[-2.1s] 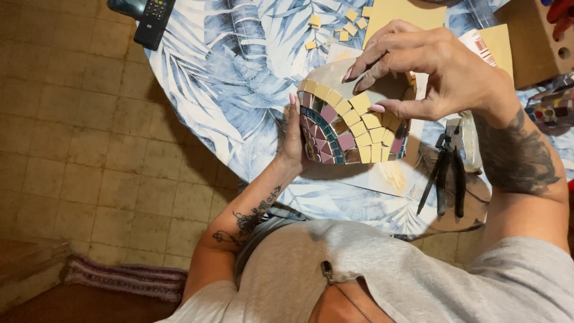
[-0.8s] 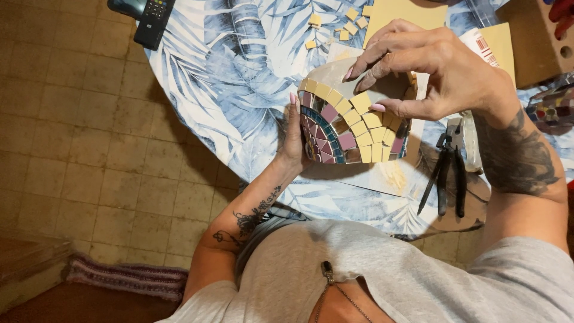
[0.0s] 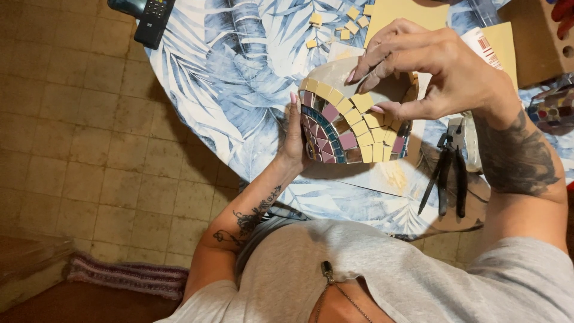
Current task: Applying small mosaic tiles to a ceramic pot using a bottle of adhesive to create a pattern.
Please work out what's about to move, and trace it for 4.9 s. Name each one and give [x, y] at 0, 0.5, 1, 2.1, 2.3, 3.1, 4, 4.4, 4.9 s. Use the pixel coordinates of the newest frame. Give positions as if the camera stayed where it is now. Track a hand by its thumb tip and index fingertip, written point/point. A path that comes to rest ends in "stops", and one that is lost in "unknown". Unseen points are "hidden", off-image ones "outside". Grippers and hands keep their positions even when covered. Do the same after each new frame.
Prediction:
mosaic-covered ceramic pot: [353, 114] [353, 110] [347, 114] [332, 117] stops
larger yellow square tile: [362, 102] [395, 49] [396, 86] [393, 88] [386, 89] [387, 93] [388, 89] stops
left hand: [290, 101]/[303, 94] [279, 101]/[309, 92] [276, 100]/[309, 85] [248, 98]/[278, 94] [241, 105]/[271, 100] [241, 107]/[269, 103] [243, 107]/[270, 105] stops
right hand: [374, 114]/[367, 92] [397, 53]/[398, 37] [403, 89]/[409, 81] [414, 84]/[402, 70] [407, 88]/[387, 74] [406, 83]/[382, 85] [434, 32]/[424, 17] [421, 66]/[410, 48] [408, 94]/[388, 76]

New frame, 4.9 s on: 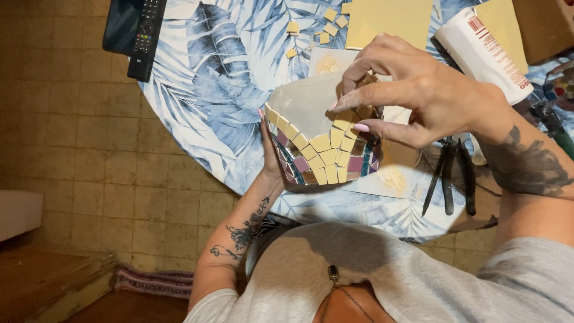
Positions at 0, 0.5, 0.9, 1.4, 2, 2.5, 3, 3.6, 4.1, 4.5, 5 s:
mosaic-covered ceramic pot: [323, 131] [323, 131] [325, 131] [315, 128] [247, 52] [237, 54] [233, 59] [231, 66] stops
larger yellow square tile: [343, 119] [350, 122] hidden hidden hidden hidden hidden hidden [341, 160] stops
left hand: [239, 131]/[264, 124] [262, 103]/[296, 97] [258, 115]/[295, 108] [227, 111]/[263, 83] [177, 40]/[168, 25] [166, 40]/[176, 23] [167, 39]/[203, 17] [350, 164]/[348, 132] [331, 152]/[334, 131] [326, 178]/[328, 155] [150, 83]/[152, 42]
right hand: [358, 123]/[334, 109] [355, 124]/[353, 118] [389, 100]/[391, 109] [350, 168]/[363, 127] [280, 103]/[268, 28] [271, 103]/[256, 26] [272, 107]/[260, 23] [370, 86]/[355, 95] [334, 170]/[348, 149] [338, 168]/[344, 152] [329, 162]/[326, 151]

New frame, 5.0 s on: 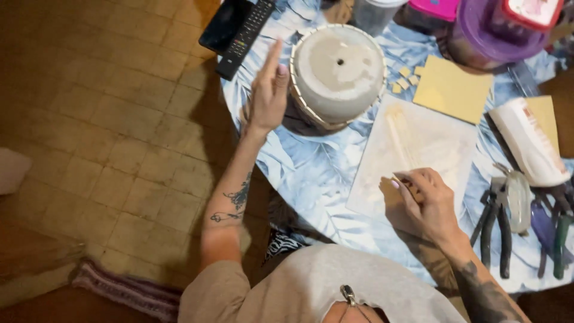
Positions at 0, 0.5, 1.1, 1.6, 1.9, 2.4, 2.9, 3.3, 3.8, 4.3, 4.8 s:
mosaic-covered ceramic pot: [337, 76] [337, 76] [337, 76] [332, 77] [331, 74] [332, 75] [318, 90] [319, 96] [320, 93] [337, 102] [335, 104]
larger yellow square tile: [404, 184] [407, 181] [420, 181] hidden hidden hidden hidden hidden hidden hidden hidden
left hand: [282, 69]/[280, 39] [296, 81]/[295, 44] [267, 47]/[288, 31] [270, 27]/[276, 12] [271, 30]/[260, 12] [260, 39]/[293, 24] [274, 119]/[265, 97] [273, 139]/[265, 105] [312, 142]/[270, 81] [340, 148]/[281, 105] [317, 158]/[282, 129]
right hand: [396, 185]/[396, 174] [409, 187]/[407, 183] [427, 173]/[412, 169] [343, 131]/[385, 92] [332, 125]/[373, 92] [348, 121]/[366, 86] [359, 77]/[333, 54] [373, 81]/[362, 69] [336, 140]/[348, 77] [369, 145]/[356, 86] [386, 136]/[390, 121]

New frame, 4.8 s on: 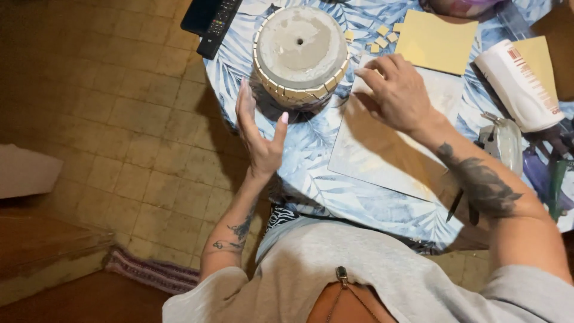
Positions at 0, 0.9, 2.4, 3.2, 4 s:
white glue bottle: [518, 86] [518, 86] [527, 63] [552, 113] [551, 114]
small yellow tile piece: hidden [308, 94] [393, 131] [404, 133] [407, 136]
left hand: [286, 115]/[246, 86] [294, 129]/[283, 111] [389, 134]/[387, 130] [397, 130]/[391, 139] [400, 135]/[398, 137]
right hand: [363, 93]/[362, 75] [312, 90]/[314, 94] [509, 83]/[553, 71] [488, 148]/outside [497, 132]/outside

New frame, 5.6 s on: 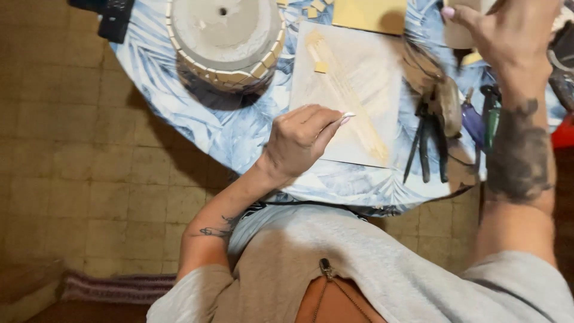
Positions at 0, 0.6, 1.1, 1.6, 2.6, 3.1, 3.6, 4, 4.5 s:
white glue bottle: [466, 22] [442, 13] stops
small yellow tile piece: [350, 115] [295, 98] [284, 107] [262, 82] [249, 66] [248, 64] [247, 64] [253, 60] [245, 66]
left hand: [345, 119]/[340, 119] [291, 102]/[294, 109] [283, 110]/[281, 121] [267, 107]/[270, 116] [241, 98]/[231, 82] [244, 99]/[233, 83] [243, 98]/[234, 84] [250, 94]/[251, 72] [243, 87]/[247, 66]
right hand: [445, 14]/[494, 24] [331, 86]/[328, 79] [285, 105]/[286, 104] [268, 85]/[267, 76] [250, 67]/[250, 58] [250, 62]/[258, 47] [245, 66]/[257, 46] [280, 58]/[255, 52] [266, 65]/[247, 61]

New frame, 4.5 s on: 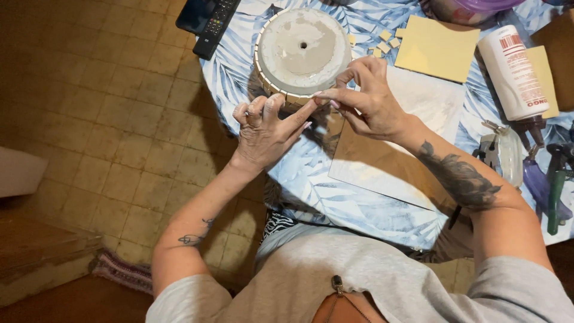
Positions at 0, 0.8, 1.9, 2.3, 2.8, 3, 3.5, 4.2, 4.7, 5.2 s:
left hand: [307, 115]/[316, 98] [307, 114]/[316, 99] [289, 132]/[289, 110] [287, 130]/[284, 106] [287, 129]/[285, 105] [288, 128]/[286, 104] [294, 127]/[280, 97] [316, 117]/[302, 76] [305, 121]/[292, 71] [311, 117]/[311, 74]
right hand: [333, 100]/[317, 94] [339, 90]/[341, 84] [324, 127]/[337, 128] [328, 123]/[336, 125] [328, 121]/[333, 125] [330, 121]/[332, 126] [330, 122]/[334, 120] [319, 100]/[343, 46] [320, 132]/[316, 99] [320, 121]/[318, 96]

